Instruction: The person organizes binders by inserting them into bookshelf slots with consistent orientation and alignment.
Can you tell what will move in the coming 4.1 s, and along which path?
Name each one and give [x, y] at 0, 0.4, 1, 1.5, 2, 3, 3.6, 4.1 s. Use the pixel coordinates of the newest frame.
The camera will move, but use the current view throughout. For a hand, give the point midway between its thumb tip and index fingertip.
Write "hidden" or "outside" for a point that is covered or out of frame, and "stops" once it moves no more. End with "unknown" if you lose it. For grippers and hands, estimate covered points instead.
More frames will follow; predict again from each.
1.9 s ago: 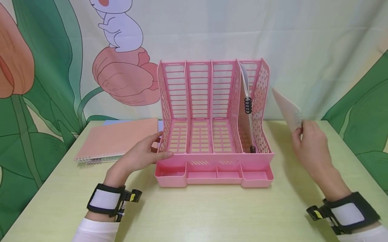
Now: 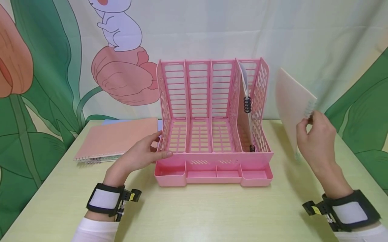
translucent white binder with teal rings: [294, 110] [296, 109] [299, 110] [301, 110] [305, 111] [302, 112] [300, 112] [296, 111]
right hand: [288, 118] [291, 117] [296, 117] [299, 117] [300, 119] [297, 125] stops

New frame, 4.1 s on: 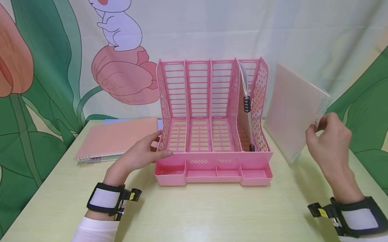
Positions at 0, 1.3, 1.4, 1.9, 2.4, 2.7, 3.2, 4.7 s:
translucent white binder with teal rings: [295, 111] [297, 111] [297, 111] [296, 109] [297, 105] [298, 103] [301, 102] [303, 94]
right hand: [299, 124] [304, 122] [304, 122] [305, 121] [306, 120] [308, 119] [313, 118] [315, 113]

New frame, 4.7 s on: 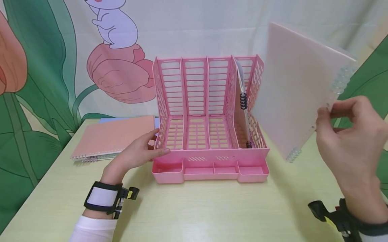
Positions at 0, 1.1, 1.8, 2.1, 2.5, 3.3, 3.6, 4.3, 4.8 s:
translucent white binder with teal rings: [298, 91] [283, 87] [272, 86] [267, 87] [261, 88] [254, 92] [253, 94] [251, 100] [251, 101]
right hand: [310, 110] [291, 103] [279, 101] [274, 100] [266, 100] [254, 103] [252, 104] [246, 107] [246, 110]

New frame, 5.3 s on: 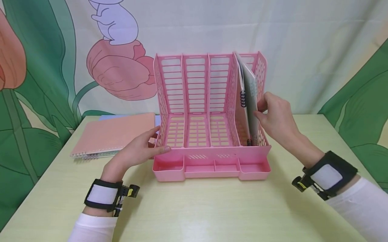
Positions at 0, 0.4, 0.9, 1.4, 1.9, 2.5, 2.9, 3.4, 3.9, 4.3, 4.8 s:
right hand: [245, 111] [245, 112] [246, 115] [243, 119] [249, 122] [252, 130] [248, 132] [247, 134] stops

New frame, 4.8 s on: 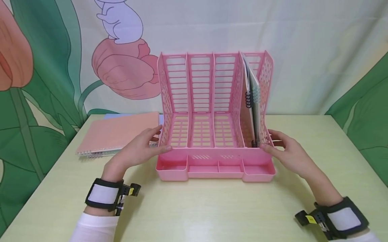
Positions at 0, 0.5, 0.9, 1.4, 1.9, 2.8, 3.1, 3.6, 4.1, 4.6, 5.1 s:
left hand: [167, 134] [156, 128] [151, 131] [143, 136] [140, 141] [139, 144] [140, 145] [140, 146] [140, 147] [140, 146] [141, 142]

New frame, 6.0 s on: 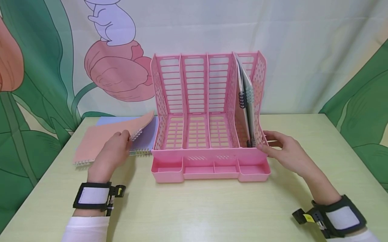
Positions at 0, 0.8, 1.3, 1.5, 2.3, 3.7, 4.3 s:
peach spiral notebook: [116, 132] [117, 130] [120, 128] [125, 126] [130, 118] [129, 112] [128, 108]
left hand: [134, 139] [134, 134] [132, 131] [131, 130] [131, 125] [128, 119] [125, 118]

